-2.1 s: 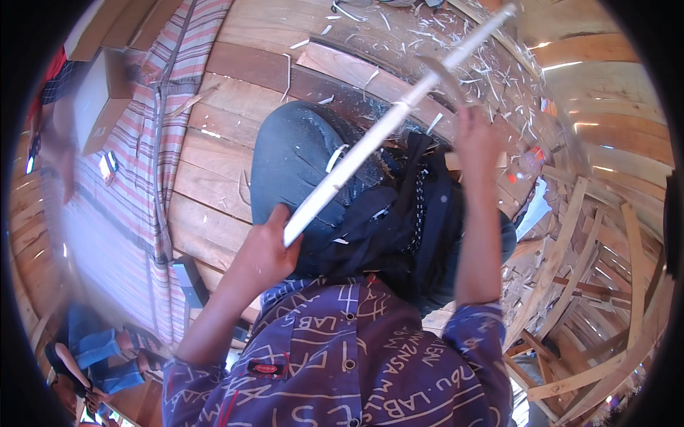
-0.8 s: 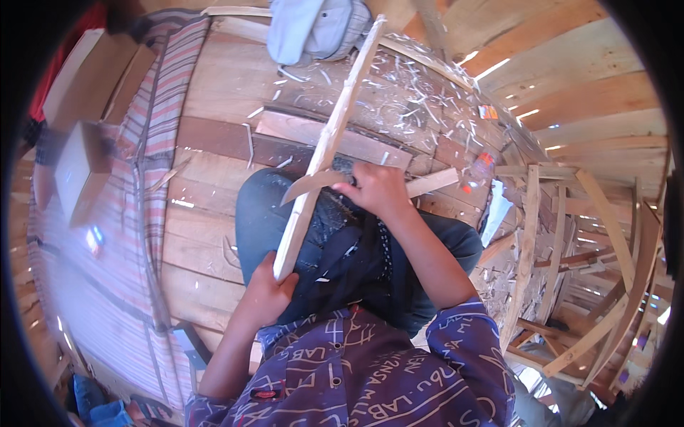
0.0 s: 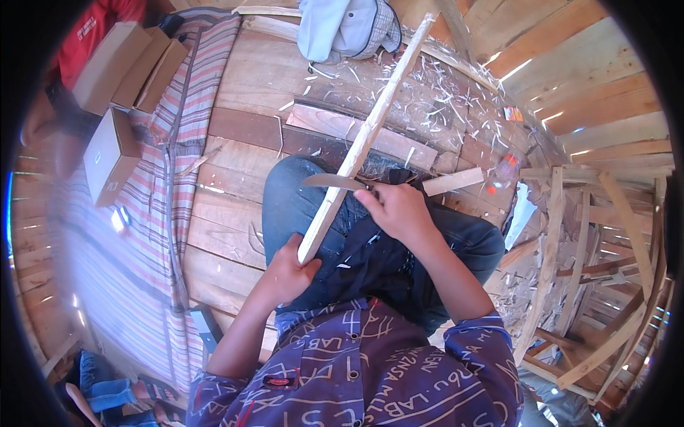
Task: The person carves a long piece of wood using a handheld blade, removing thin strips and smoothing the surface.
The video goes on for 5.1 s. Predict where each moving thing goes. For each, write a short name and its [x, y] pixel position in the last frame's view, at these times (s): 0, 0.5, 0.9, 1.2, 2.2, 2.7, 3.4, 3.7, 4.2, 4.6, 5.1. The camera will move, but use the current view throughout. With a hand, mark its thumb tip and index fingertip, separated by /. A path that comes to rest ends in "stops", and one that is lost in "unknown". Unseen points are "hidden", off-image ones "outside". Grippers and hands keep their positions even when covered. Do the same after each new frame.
long pale wooden stick: [364, 139] [361, 135] [361, 132] [352, 130] [353, 128] [355, 127] [372, 128] [381, 136] [383, 141] [389, 145] [396, 158]
curved-blade knife: [345, 183] [360, 155] [364, 136] [324, 180] [377, 141] [384, 128] [372, 137] [372, 147] [397, 154] [409, 145] [409, 152]
right hand: [357, 192]/[382, 202] [366, 162]/[394, 166] [374, 154]/[371, 188] [343, 182]/[366, 193] [385, 164]/[399, 157] [389, 159]/[389, 156] [383, 168]/[381, 174] [386, 176]/[392, 184] [412, 177]/[419, 183] [413, 172]/[422, 177] [415, 175]/[422, 175]

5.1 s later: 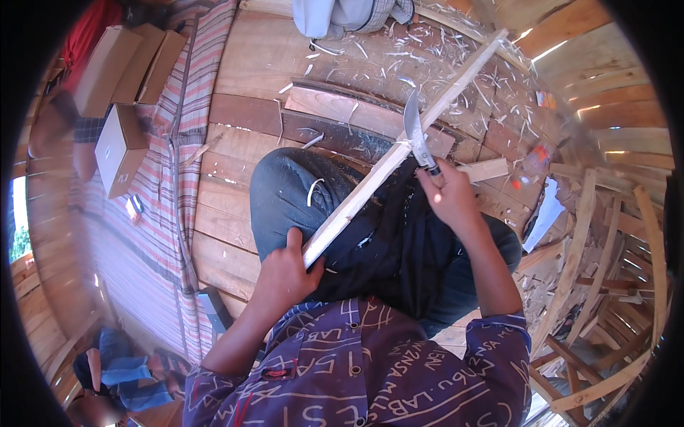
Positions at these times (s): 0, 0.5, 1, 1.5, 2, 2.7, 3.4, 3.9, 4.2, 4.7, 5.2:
long pale wooden stick: [402, 148] [400, 148] [403, 145] [394, 148] [393, 149] [384, 151] [368, 149] [389, 154] [384, 154] [372, 158] [372, 160]
curved-blade knife: [418, 141] [417, 142] [441, 132] [381, 168] [396, 145] [345, 198] [349, 176] [357, 185] [412, 129] [367, 169] [388, 154]
right hand: [424, 169]/[433, 168] [422, 170]/[426, 166] [422, 163]/[427, 173] [414, 190]/[422, 186] [401, 183]/[414, 180] [365, 208]/[390, 206] [377, 167]/[408, 171] [377, 194]/[407, 202] [421, 141]/[447, 158] [378, 179]/[412, 180] [399, 166]/[420, 184]

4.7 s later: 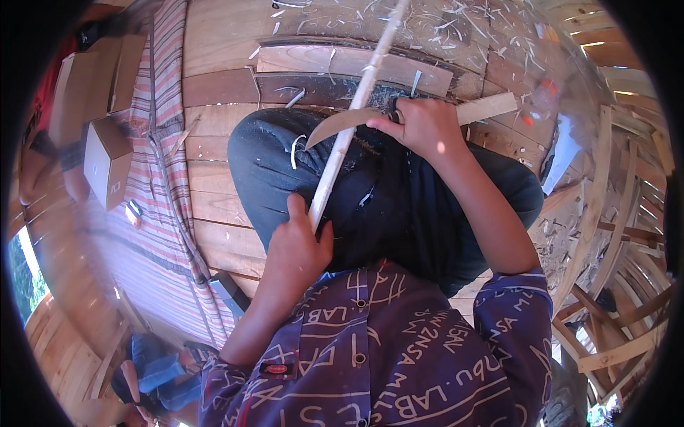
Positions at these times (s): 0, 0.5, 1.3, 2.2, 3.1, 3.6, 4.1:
long pale wooden stick: [358, 105] [358, 106] [390, 109] [372, 100] [381, 91] [360, 86] [362, 85]
curved-blade knife: [355, 117] [376, 98] hidden [408, 80] [353, 130] [360, 104] [365, 97]
right hand: [369, 126]/[410, 123] [391, 108]/[419, 126] [504, 66]/[511, 86] [433, 89]/[458, 108] [373, 142]/[405, 145] [371, 115]/[405, 113] [380, 108]/[406, 124]

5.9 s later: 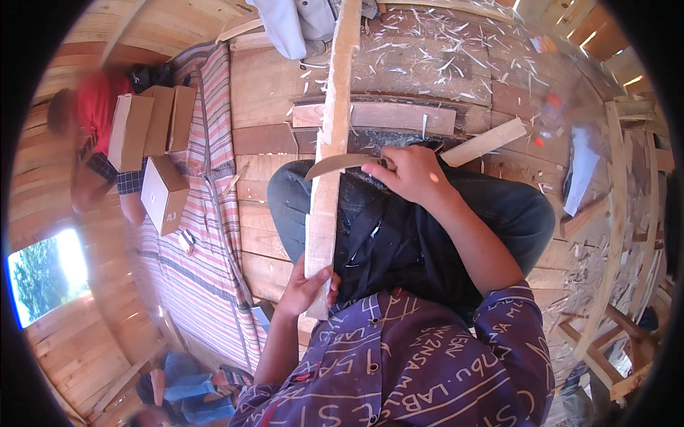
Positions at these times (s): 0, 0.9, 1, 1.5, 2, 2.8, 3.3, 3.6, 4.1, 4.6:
long pale wooden stick: [332, 145] [341, 141] [350, 143] [348, 128] [335, 134] [334, 136] [332, 131] [328, 126] [334, 128] [339, 124]
curved-blade knife: [351, 160] [345, 149] [377, 107] [419, 104] [336, 182] [459, 84] [346, 134] [348, 122] [340, 141] hidden
left hand: [329, 269]/[328, 255] [346, 255]/[340, 250] [348, 263]/[342, 257] [325, 258]/[304, 246] [316, 260]/[296, 243] [326, 257]/[305, 245] [323, 256]/[305, 245] [327, 251]/[307, 241] [329, 250]/[306, 239] [332, 256]/[309, 237]
right hand: [362, 170]/[393, 171] [363, 139]/[396, 136] [392, 114]/[422, 117] [434, 117]/[448, 130] [351, 188]/[382, 183] [447, 88]/[466, 98] [362, 137]/[395, 130] [360, 123]/[394, 116] [354, 152]/[386, 154] [442, 60]/[459, 78]

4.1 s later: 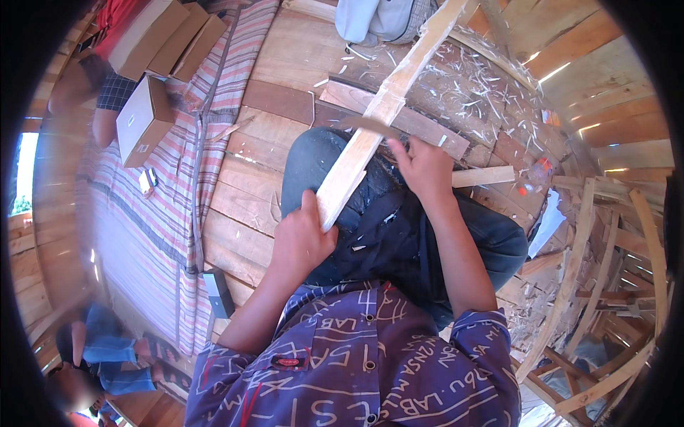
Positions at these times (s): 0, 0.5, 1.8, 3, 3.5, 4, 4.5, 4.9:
long pale wooden stick: [381, 113] [387, 112] [375, 117] [360, 120] [363, 118] [368, 124] [366, 120] [366, 110]
curved-blade knife: [376, 127] hidden [371, 123] [348, 137] [374, 150] [421, 74] [427, 120] [433, 124]
left hand: [329, 226]/[310, 208] [331, 232]/[312, 207] [317, 230]/[308, 213] [308, 229]/[309, 215] [303, 235]/[306, 220] [308, 238]/[312, 222] [297, 236]/[306, 220] [295, 240]/[304, 220]
right hand: [389, 141]/[410, 155] [482, 100]/[484, 118] [385, 136]/[410, 145] [365, 145]/[393, 152] [383, 160]/[397, 175] [415, 93]/[435, 120] [432, 138]/[440, 162] [438, 139]/[442, 160]

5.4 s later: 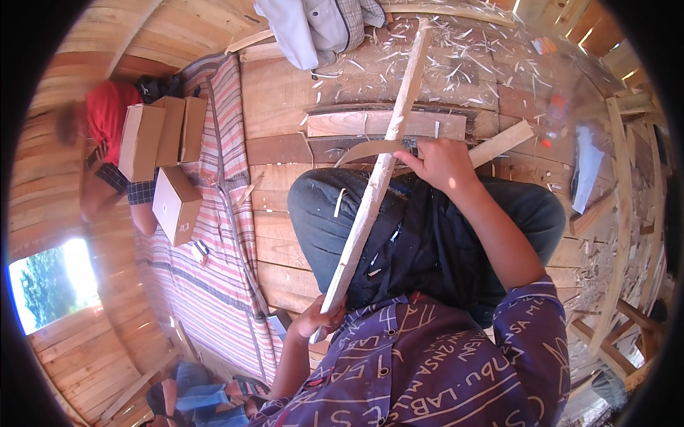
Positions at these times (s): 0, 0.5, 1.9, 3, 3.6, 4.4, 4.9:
long pale wooden stick: [385, 167] [393, 163] [396, 174] [415, 156] [396, 172] [406, 168] [417, 168]
curved-blade knife: [381, 146] [515, 98] [399, 157] hidden [408, 154] [399, 178] [439, 153]
left hand: [331, 324]/[344, 305] [344, 326]/[352, 309] [357, 318]/[358, 300] [356, 320]/[362, 299] [352, 320]/[359, 304] [359, 316]/[361, 299] [361, 315]/[359, 299]
right hand: [397, 155]/[428, 157] [517, 110]/[523, 124] [413, 164]/[445, 159] [562, 90]/[568, 101] [416, 165]/[448, 167] [413, 185]/[447, 181] [450, 169]/[471, 191]

